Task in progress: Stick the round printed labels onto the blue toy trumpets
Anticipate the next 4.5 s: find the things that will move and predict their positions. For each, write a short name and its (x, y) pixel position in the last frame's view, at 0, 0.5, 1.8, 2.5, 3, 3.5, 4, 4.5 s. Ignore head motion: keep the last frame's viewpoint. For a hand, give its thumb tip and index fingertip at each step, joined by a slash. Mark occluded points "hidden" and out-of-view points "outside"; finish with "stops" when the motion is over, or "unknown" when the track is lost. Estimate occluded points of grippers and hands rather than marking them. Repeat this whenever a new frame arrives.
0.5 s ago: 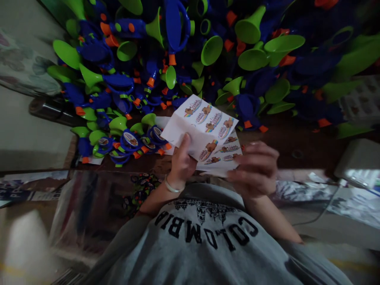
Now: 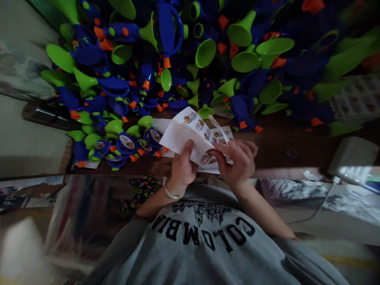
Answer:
white sheet of printed labels: (190, 138) (210, 145) (208, 148) stops
blue toy trumpet with green bell: (238, 105) (238, 105) (205, 144) (207, 146) (206, 144) (206, 145) (206, 143) (210, 143)
oval printed label: (218, 128) (246, 117) (226, 148) (219, 147) (215, 146) (214, 148) (211, 147) hidden
oval printed label: (208, 156) (266, 108) (302, 92) (296, 102) (292, 109) (291, 95) (264, 90) (244, 118)
right hand: (212, 149)/(215, 145) (232, 143)/(247, 128) (235, 137)/(298, 109) unknown

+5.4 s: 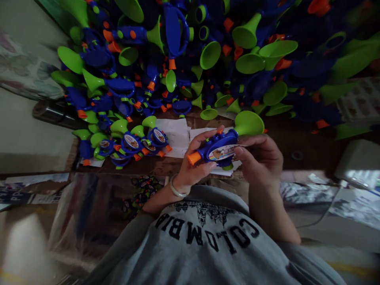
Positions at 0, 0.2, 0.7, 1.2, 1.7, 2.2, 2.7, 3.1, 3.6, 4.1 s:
white sheet of printed labels: (211, 149) (211, 149) (211, 149) (211, 149) (211, 149) (211, 149) (211, 144) (214, 154) (211, 155) (210, 157)
blue toy trumpet with green bell: (222, 146) (222, 145) (219, 145) (216, 146) (134, 132) (141, 132) stops
oval printed label: (223, 153) (222, 153) (220, 152) (218, 152) (170, 139) (142, 131) stops
left hand: (218, 167)/(215, 132) (218, 168)/(217, 133) (217, 160)/(216, 138) (213, 162)/(212, 139) (157, 146)/(150, 132) (199, 154)/(191, 139) (208, 154)/(203, 144) (217, 140)/(217, 126) (215, 144)/(213, 135) (208, 129)/(201, 122)
right hand: (232, 149)/(239, 145) (232, 148)/(239, 145) (230, 145)/(234, 146) (235, 139)/(270, 114) (218, 150)/(228, 127) (216, 155)/(225, 133) (225, 143)/(233, 131) (219, 148)/(221, 140) (218, 155)/(213, 154) (221, 164)/(230, 144)

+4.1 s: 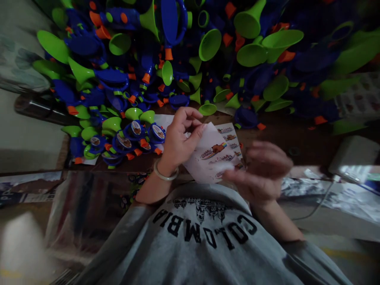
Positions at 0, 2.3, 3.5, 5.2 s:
white sheet of printed labels: (209, 155) (225, 155) stops
blue toy trumpet with green bell: (246, 117) (218, 142) (221, 145) (225, 140)
oval printed label: hidden (261, 139) (231, 151) hidden
oval printed label: hidden outside (300, 98) (269, 110)
left hand: (207, 125)/(200, 119) (220, 140)/(220, 125) (232, 160)/(220, 130) (237, 184)/(228, 131)
right hand: (219, 162)/(229, 141) (268, 148)/(322, 123) (242, 144)/(301, 113) (230, 170)/(264, 141)

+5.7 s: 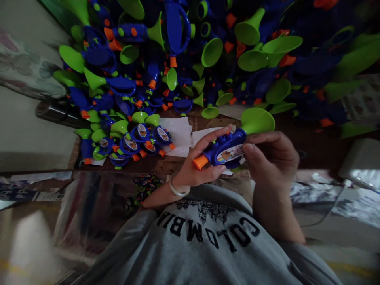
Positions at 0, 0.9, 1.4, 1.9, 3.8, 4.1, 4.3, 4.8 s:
blue toy trumpet with green bell: (229, 146) (230, 147) (224, 145) (99, 142) hidden hidden hidden hidden
bunch of labelled toy trumpets: (132, 144) (132, 144) (132, 144) (132, 144) (114, 211) (117, 221) hidden hidden
oval printed label: (230, 154) (230, 154) (223, 154) (89, 145) hidden hidden hidden hidden
left hand: (229, 171)/(228, 129) (232, 168)/(231, 132) (225, 168)/(227, 136) (76, 145)/(95, 137) unknown
right hand: (241, 145)/(249, 142) (239, 146)/(246, 144) (230, 145)/(235, 143) (197, 138)/(199, 116) (125, 203)/(125, 195) (144, 212)/(136, 203) (171, 212)/(157, 196) (228, 166)/(215, 143)

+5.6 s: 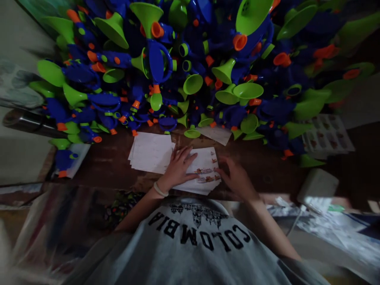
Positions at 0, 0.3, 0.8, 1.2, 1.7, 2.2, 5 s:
white sheet of printed labels: (199, 168) (199, 168) (194, 169) (189, 173) (187, 175) (184, 164) (141, 160)
left hand: (198, 177)/(196, 155) (200, 176)/(198, 155) (195, 164)/(199, 151) (190, 161)/(191, 158) (189, 164)/(180, 172) (182, 152)/(185, 141) unknown
right hand: (216, 168)/(215, 159) (210, 171)/(213, 163) (205, 170)/(211, 161) (203, 171)/(198, 165) (203, 174)/(195, 175) (201, 179)/(194, 184) unknown

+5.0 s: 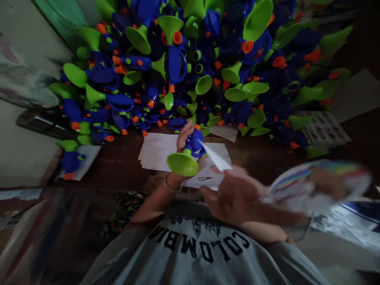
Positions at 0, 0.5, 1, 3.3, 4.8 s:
blue toy trumpet with green bell: hidden (202, 157) (202, 157) (200, 148) (201, 154)
oval printed label: hidden (241, 127) (240, 128) (216, 147) (202, 160)

